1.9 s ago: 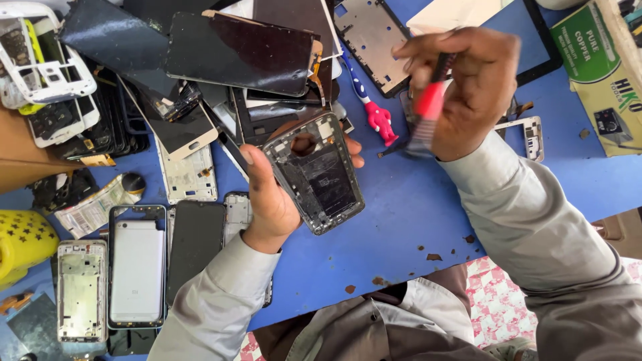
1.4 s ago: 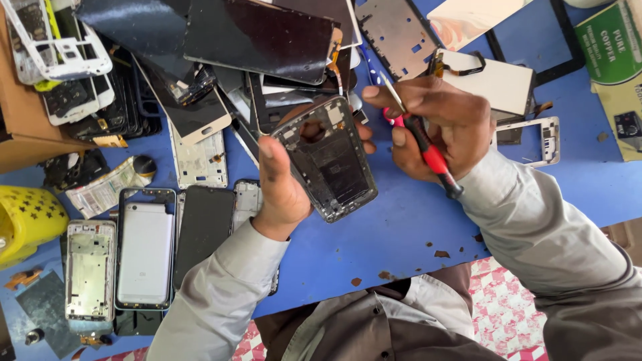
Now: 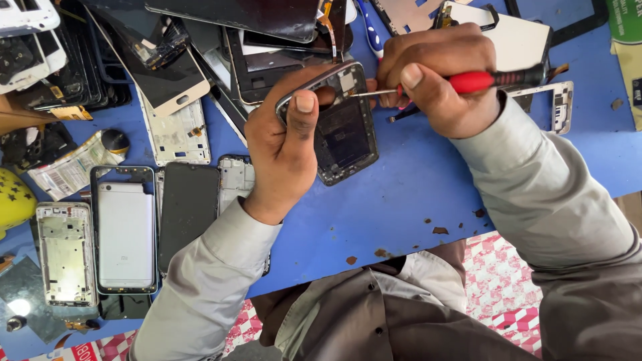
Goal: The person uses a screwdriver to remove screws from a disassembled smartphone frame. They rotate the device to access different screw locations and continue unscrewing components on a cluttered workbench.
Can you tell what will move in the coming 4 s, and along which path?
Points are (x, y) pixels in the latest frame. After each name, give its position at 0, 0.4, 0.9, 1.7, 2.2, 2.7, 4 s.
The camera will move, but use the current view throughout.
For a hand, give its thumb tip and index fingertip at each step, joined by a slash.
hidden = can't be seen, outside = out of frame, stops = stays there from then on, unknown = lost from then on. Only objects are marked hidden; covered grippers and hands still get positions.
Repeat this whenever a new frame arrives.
red and black screwdriver: (456, 83) (451, 101) (456, 99) (462, 92) (460, 90) (461, 82) (459, 102)
left hand: (306, 98)/(328, 80) (309, 99)/(325, 78) (313, 98)/(327, 78) stops
right hand: (407, 66)/(403, 95) (407, 70)/(403, 90) (417, 67)/(405, 89) (428, 58)/(403, 83) (421, 54)/(401, 86) (423, 51)/(399, 89) (426, 72)/(398, 91)

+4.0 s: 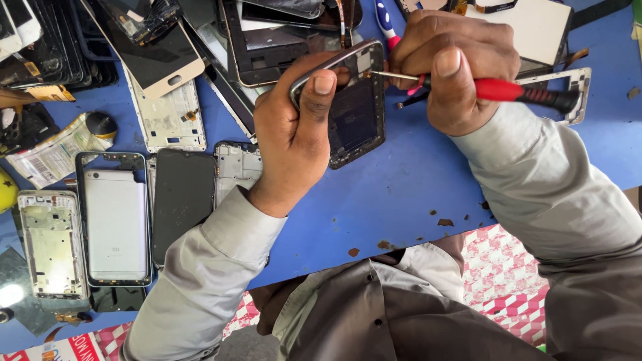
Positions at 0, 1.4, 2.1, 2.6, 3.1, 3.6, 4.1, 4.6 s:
dark phone back housing with round camera hole: (349, 104) (349, 105) (349, 110) (347, 117) (361, 119) (345, 118) stops
red and black screwdriver: (481, 88) (479, 88) (474, 90) (455, 99) (482, 79) (468, 77) (479, 83) (478, 78)
left hand: (326, 78)/(339, 67) (327, 79)/(340, 62) (326, 83)/(341, 71) (315, 86)/(328, 73) (317, 83)/(323, 77) (314, 87)/(318, 75) (327, 78)/(341, 65) (326, 80)/(340, 66)
right hand: (449, 53)/(412, 74) (444, 52)/(415, 75) (440, 60)/(408, 83) (427, 69)/(413, 93) (434, 49)/(416, 93) (430, 54)/(406, 84) (441, 45)/(410, 80) (439, 46)/(411, 79)

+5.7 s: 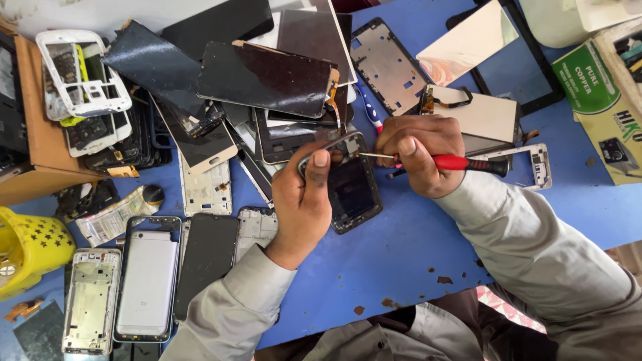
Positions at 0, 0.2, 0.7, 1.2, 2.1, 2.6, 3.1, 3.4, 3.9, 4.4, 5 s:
right hand: (405, 133)/(391, 156) (404, 137)/(392, 155) (404, 134)/(392, 158) (406, 134)/(392, 160) (410, 133)/(397, 157) (403, 141)/(393, 158) (410, 133)/(397, 158) (407, 131)/(398, 161) (415, 137)/(400, 157) (403, 143)/(397, 158) (407, 148)/(391, 160)

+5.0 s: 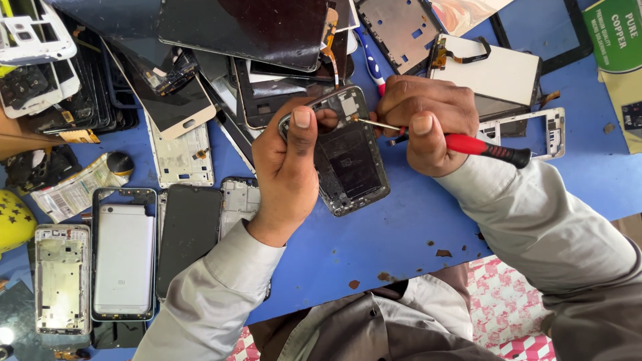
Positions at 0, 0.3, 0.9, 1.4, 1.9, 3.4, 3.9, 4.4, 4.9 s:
red and black screwdriver: (450, 141) (452, 136) (456, 138) (452, 138) (449, 141) (463, 128) (462, 126) (457, 139) (461, 109)
left hand: (303, 113)/(335, 120) (301, 113)/(335, 122) (311, 116)/(336, 114) (312, 116)/(336, 112) (315, 115)/(336, 110) (328, 123)/(344, 113) stops
right hand: (422, 110)/(397, 124) (425, 108)/(396, 125) (426, 106)/(404, 122) (420, 106)/(402, 124) (418, 109)/(399, 124) (431, 89)/(406, 127) (430, 93)/(406, 124) (427, 108)/(406, 124) (426, 85)/(404, 124)

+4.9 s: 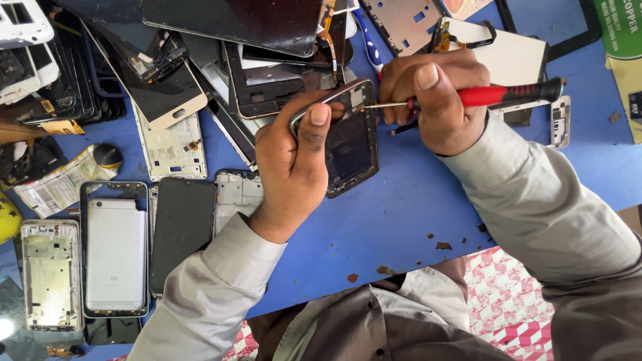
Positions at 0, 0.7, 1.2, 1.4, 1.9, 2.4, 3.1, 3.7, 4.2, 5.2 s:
red and black screwdriver: (466, 97) (465, 125) (466, 103) (466, 104) (457, 133) (459, 128) (462, 122) (448, 130) (456, 127) (453, 125)
left hand: (322, 109)/(335, 102) (319, 105)/(335, 97) (320, 106)/(336, 99) (321, 107)/(340, 103) (318, 107)/(335, 97) (313, 106)/(334, 100) (317, 111)/(338, 102) (329, 113)/(347, 108) (308, 107)/(335, 108) (286, 106)/(338, 96)
right hand: (431, 70)/(405, 113) (437, 93)/(408, 113) (438, 69)/(405, 118) (436, 72)/(406, 121) (429, 98)/(405, 113) (431, 93)/(409, 111) (439, 91)/(403, 114) (412, 99)/(400, 116) (424, 93)/(410, 108) (416, 92)/(402, 106)

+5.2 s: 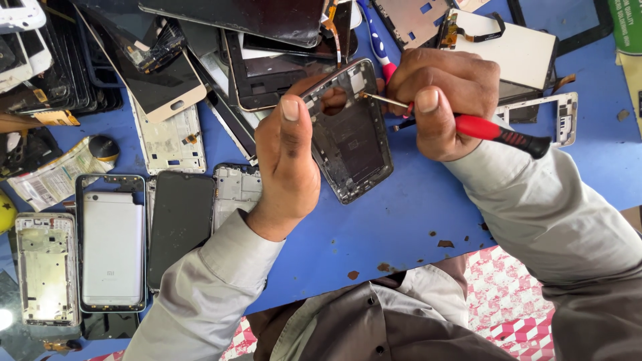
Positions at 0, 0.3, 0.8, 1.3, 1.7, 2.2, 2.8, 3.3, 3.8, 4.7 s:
dark phone back housing with round camera hole: (343, 131) (344, 137) (343, 140) (346, 143) (346, 143) (350, 159) (356, 170) (361, 174) (362, 178) (359, 179)
red and black screwdriver: (462, 123) (459, 125) (461, 125) (465, 127) (469, 126) (479, 117) (480, 109) (490, 109) (544, 93) (530, 75)
left hand: (287, 101)/(341, 90) (284, 109)/(347, 74) (296, 118)/(347, 70) (310, 121)/(352, 73) (312, 133)/(360, 87) (299, 135)/(376, 97) (322, 152)/(388, 106) (332, 156)/(388, 107) (328, 162)/(387, 109) (336, 159)/(389, 111)
right hand: (426, 88)/(408, 102) (424, 89)/(409, 103) (427, 91)/(411, 105) (433, 91)/(415, 107) (438, 89)/(413, 103) (449, 90)/(414, 104) (454, 91)/(415, 101) (474, 94)/(417, 98) (539, 90)/(455, 42) (522, 55)/(458, 29)

